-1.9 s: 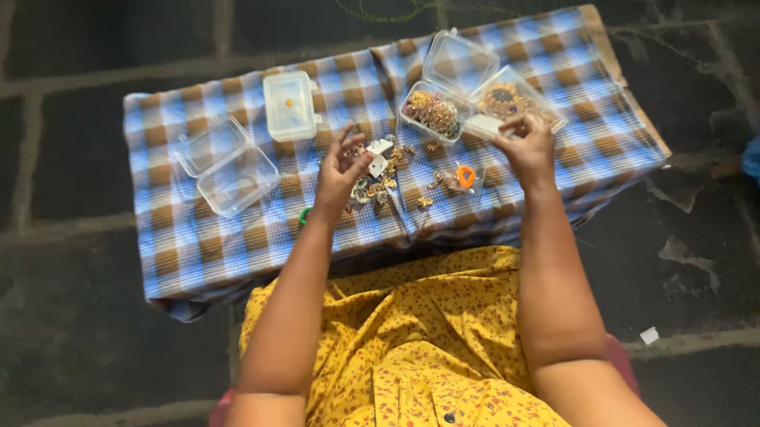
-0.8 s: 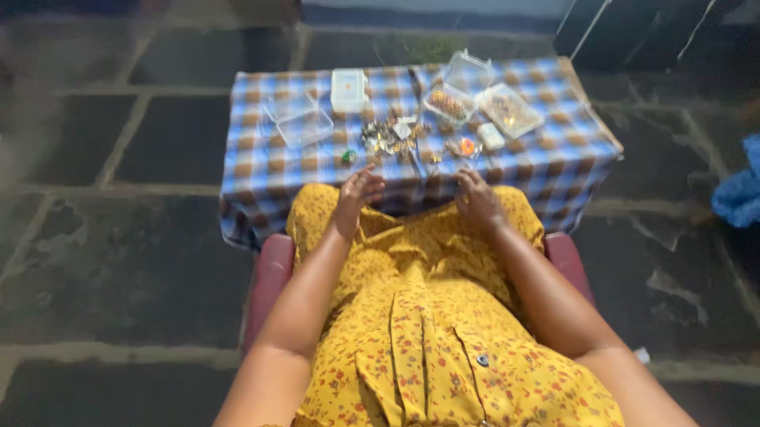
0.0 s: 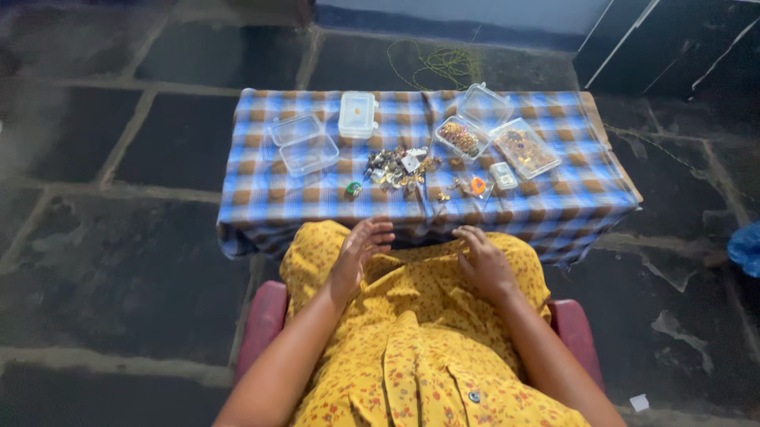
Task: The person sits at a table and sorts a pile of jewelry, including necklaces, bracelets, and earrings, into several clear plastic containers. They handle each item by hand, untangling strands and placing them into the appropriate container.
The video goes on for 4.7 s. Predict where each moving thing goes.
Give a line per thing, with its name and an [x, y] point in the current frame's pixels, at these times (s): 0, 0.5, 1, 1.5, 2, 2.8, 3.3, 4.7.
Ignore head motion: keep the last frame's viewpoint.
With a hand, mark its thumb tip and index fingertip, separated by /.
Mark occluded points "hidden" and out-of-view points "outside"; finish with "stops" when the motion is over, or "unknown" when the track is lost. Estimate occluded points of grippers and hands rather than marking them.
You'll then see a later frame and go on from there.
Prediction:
left hand: [367, 226]/[383, 219] [369, 189]/[384, 188] [373, 165]/[381, 164] [375, 143]/[379, 132] [381, 137]/[387, 125] [409, 157]/[410, 148] [406, 156]/[412, 154] [400, 150]/[402, 149]
right hand: [457, 251]/[455, 229] [451, 215]/[453, 202] [459, 155]/[464, 145] [441, 149]/[443, 142] [411, 148]/[413, 145] [426, 134]/[419, 134] [424, 135]/[415, 135] [493, 138]/[481, 129]

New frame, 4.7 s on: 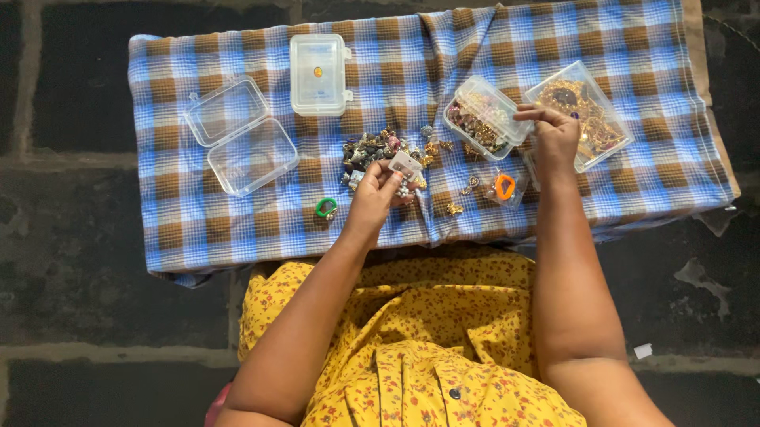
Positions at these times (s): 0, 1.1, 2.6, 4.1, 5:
clear hinged box of beaded jewelry: [486, 117] [452, 148] [429, 159] [545, 99] [575, 111]
white earring card: [405, 165] [407, 185] hidden [401, 187] [401, 187]
left hand: [399, 171]/[403, 165] [414, 176]/[383, 124] [412, 192]/[404, 164] [410, 184]/[391, 129] [401, 168]/[388, 133]
right hand: [536, 130]/[519, 117] [465, 182]/[457, 124] [464, 186]/[452, 146] [572, 114]/[577, 97] [567, 117]/[602, 92]

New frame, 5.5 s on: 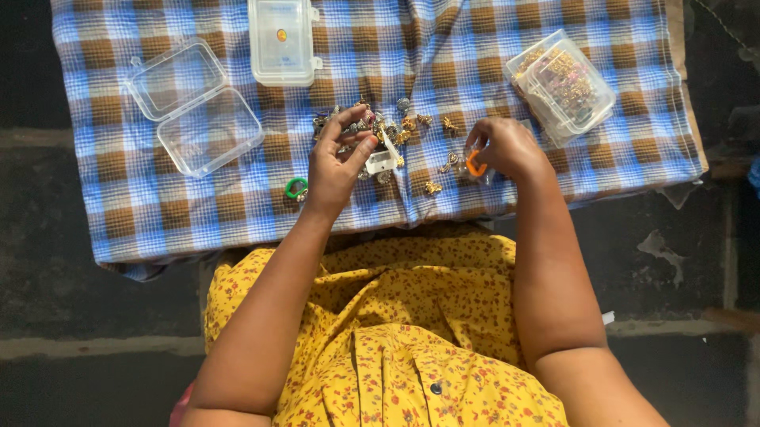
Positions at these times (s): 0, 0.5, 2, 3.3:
small gold earring: hidden hidden [405, 157] [393, 147]
left hand: [374, 142]/[363, 110] [315, 118]/[313, 97] [345, 153]/[336, 122] [389, 153]/[390, 139]
right hand: [478, 161]/[474, 140] [410, 153]/[407, 117] [394, 154]/[393, 152] [399, 145]/[397, 133]

